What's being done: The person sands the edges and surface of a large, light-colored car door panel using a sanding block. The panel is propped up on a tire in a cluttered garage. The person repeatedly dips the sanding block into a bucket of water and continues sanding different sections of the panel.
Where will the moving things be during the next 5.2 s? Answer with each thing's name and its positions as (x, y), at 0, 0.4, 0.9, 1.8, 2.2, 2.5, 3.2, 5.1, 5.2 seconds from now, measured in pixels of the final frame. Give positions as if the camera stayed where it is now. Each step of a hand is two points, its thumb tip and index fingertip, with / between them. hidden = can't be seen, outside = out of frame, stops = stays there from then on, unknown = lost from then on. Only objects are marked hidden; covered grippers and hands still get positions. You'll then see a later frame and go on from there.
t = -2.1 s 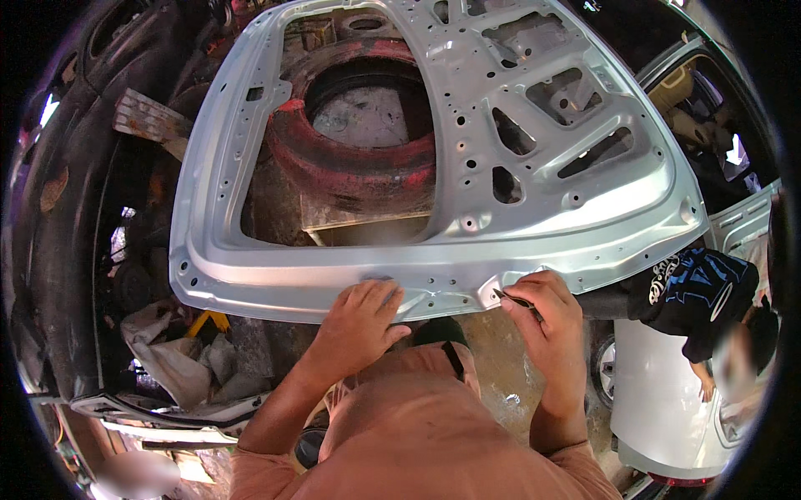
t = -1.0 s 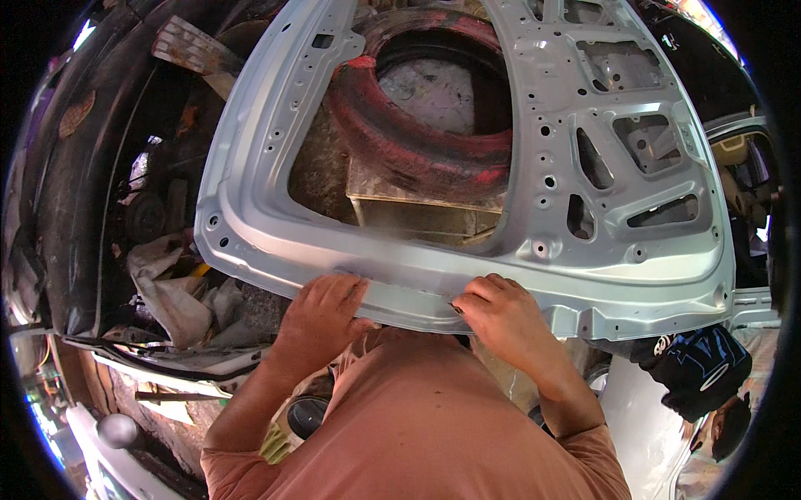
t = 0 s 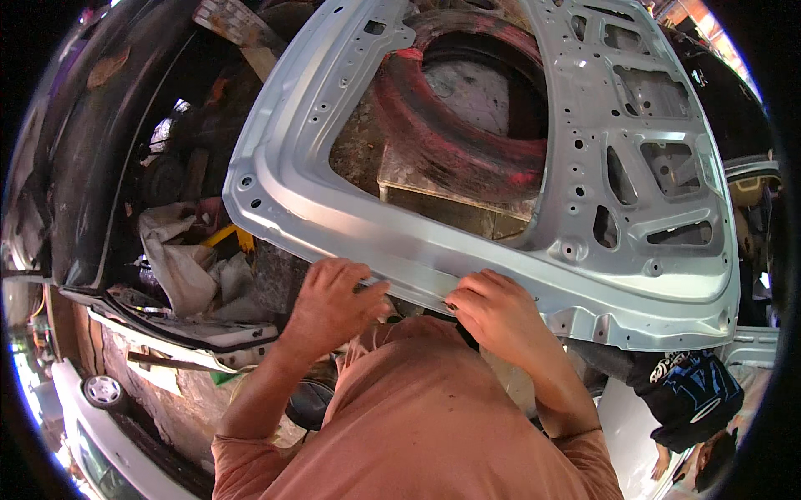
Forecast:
folded dark sandpaper sheet: (451, 304) (416, 294) (416, 288) hidden hidden (404, 285) (354, 249) (558, 338) (557, 340)
left hand: (380, 312)/(383, 287) (305, 272)/(291, 244) (312, 263)/(297, 246) (318, 264)/(298, 247) (317, 263)/(296, 248) (322, 263)/(299, 246) (330, 259)/(294, 230) (458, 343)/(469, 311) (464, 347)/(478, 313)
right hand: (459, 312)/(457, 304) (426, 297)/(427, 292) (425, 296)/(423, 288) (389, 284)/(385, 278) (330, 255)/(327, 249) (407, 291)/(404, 280) (355, 255)/(358, 244) (563, 316)/(570, 319) (566, 318)/(572, 321)

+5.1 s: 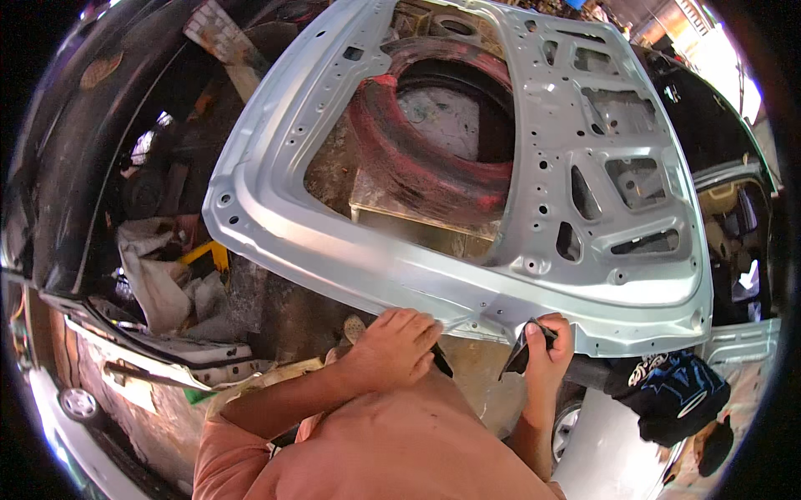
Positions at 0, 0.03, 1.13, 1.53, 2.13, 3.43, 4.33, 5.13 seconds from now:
folded dark sandpaper sheet: (524, 349) (524, 350) (506, 350) (501, 354) (522, 371) hidden (332, 402) (277, 426)
left hand: (426, 355)/(436, 325) (433, 359)/(445, 326) (269, 273)/(255, 237) (296, 272)/(257, 245) (442, 324)/(394, 302) (308, 424)/(296, 416) (324, 393)/(322, 387) (276, 437)/(270, 428)
right hand: (529, 328)/(535, 330) (532, 329)/(538, 332) (510, 330)/(521, 330) (500, 333)/(511, 329) (513, 360)/(521, 353) (374, 421)/(367, 406) (314, 402)/(310, 399) (293, 417)/(290, 404)

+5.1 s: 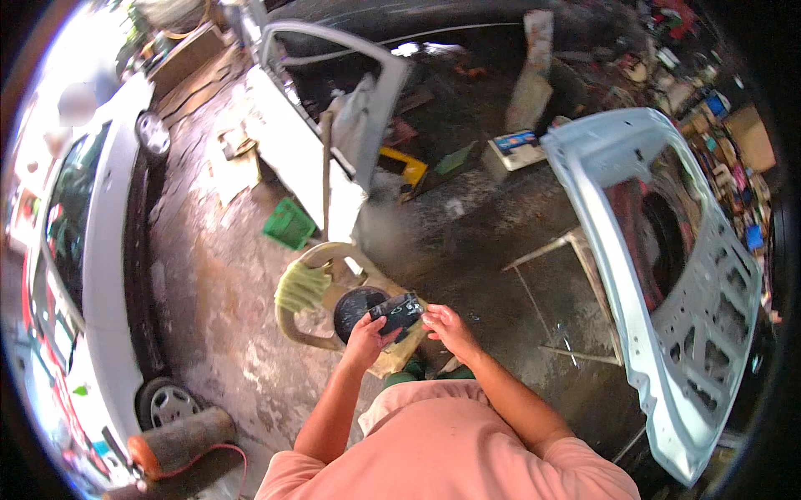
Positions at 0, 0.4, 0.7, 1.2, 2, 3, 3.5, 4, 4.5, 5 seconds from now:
folded dark sandpaper sheet: (397, 312) (529, 349) (544, 377) (551, 398) (561, 385) (569, 389) (570, 391) (568, 405) (565, 402) (591, 424)
left hand: (385, 319)/(389, 309) (505, 352)/(508, 342) (531, 373)/(533, 364) (551, 379)/(554, 371) (554, 400)/(555, 374) (559, 389)/(557, 379) (561, 388)/(559, 384) (565, 392)/(561, 389) (584, 389)/(584, 381) (614, 356)/(622, 335)
right hand: (426, 318)/(426, 308) (546, 351)/(540, 350) (552, 385)/(564, 370) (563, 391)/(559, 391) (576, 382)/(571, 379) (574, 398)/(570, 387) (572, 395)/(568, 389) (573, 398)/(569, 391) (566, 391)/(566, 387) (539, 429)/(539, 430)

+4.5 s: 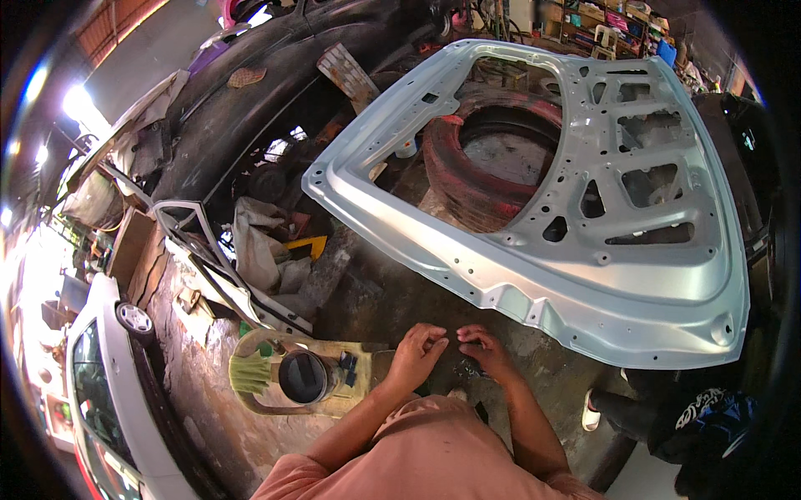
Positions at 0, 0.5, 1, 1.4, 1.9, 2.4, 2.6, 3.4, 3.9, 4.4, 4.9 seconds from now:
folded dark sandpaper sheet: (472, 361) (500, 370) (539, 380) (445, 234) (419, 240) (429, 236) (445, 234) (430, 251) (411, 249) (396, 250) (407, 262)
left hand: (444, 341)/(442, 333) (439, 292)/(442, 266) (422, 284)/(433, 259) (392, 262)/(403, 238) (350, 227)/(354, 208) (415, 282)/(421, 257) (437, 306)/(446, 277) (364, 248)/(367, 237) (398, 281)/(402, 264) (341, 224)/(337, 219) (342, 210)/(358, 220)
right hand: (462, 350)/(463, 346) (507, 396)/(512, 397) (528, 383)/(533, 378) (439, 235)/(444, 229) (421, 245)/(422, 238) (432, 242)/(433, 234) (446, 241)/(448, 233) (432, 256)/(435, 250) (412, 251)/(415, 246) (399, 253)/(402, 251) (410, 265)/(409, 259)

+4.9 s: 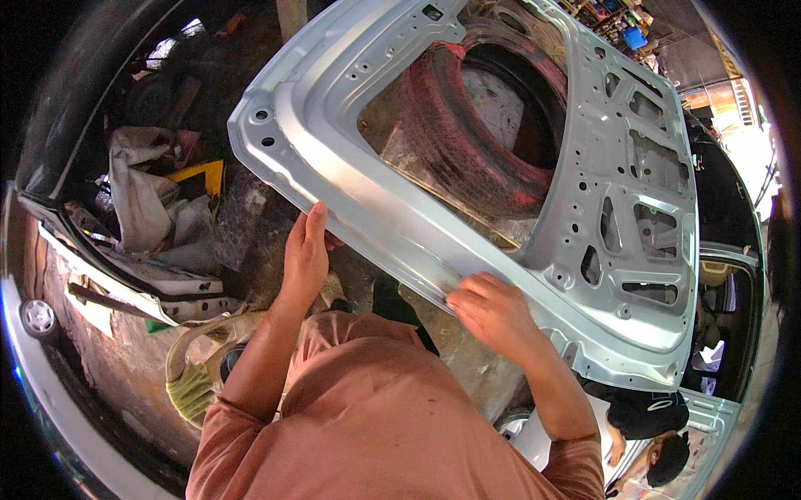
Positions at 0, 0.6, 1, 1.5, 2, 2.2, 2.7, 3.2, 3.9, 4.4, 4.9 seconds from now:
folded dark sandpaper sheet: (448, 304) (412, 280) (410, 277) hidden hidden hidden hidden hidden hidden hidden (526, 332)
left hand: (317, 201)/(334, 208) (320, 203)/(334, 218) (317, 203)/(331, 215) (322, 202)/(336, 210) (318, 202)/(340, 210) (312, 203)/(335, 213) (315, 203)/(339, 216) (321, 206)/(341, 221) (298, 199)/(315, 210) (306, 227)/(296, 216) (385, 299)/(390, 270)
right hand: (453, 309)/(452, 301) (424, 288)/(419, 280) (422, 289)/(417, 277) (376, 255)/(375, 247) (361, 241)/(356, 231) (367, 252)/(365, 244) (348, 232)/(347, 225) (425, 294)/(425, 288) (399, 272)/(399, 267) (387, 269)/(385, 262) (539, 308)/(544, 306)

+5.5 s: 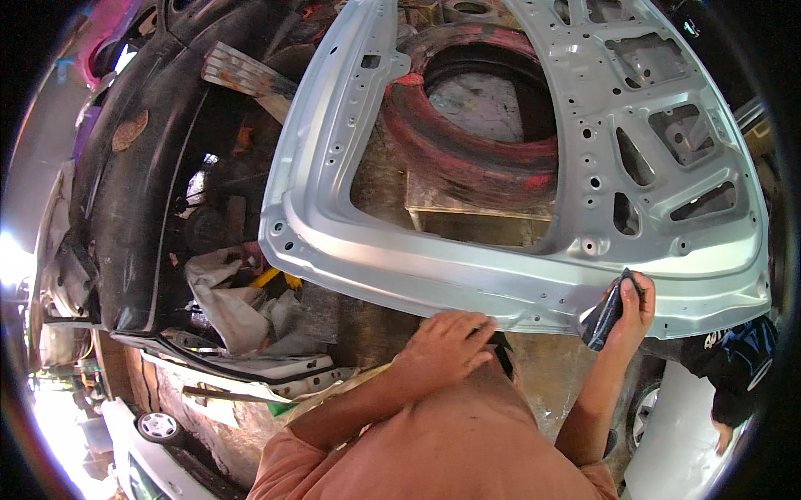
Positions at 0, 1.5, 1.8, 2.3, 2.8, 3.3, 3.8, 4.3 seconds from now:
left hand: (484, 359)/(489, 323) (525, 370)/(532, 314) (490, 318)/(503, 269) (521, 302)/(542, 228) (521, 300)/(535, 217) (495, 281)/(506, 213) (559, 314)/(568, 258) (402, 283)/(381, 231)

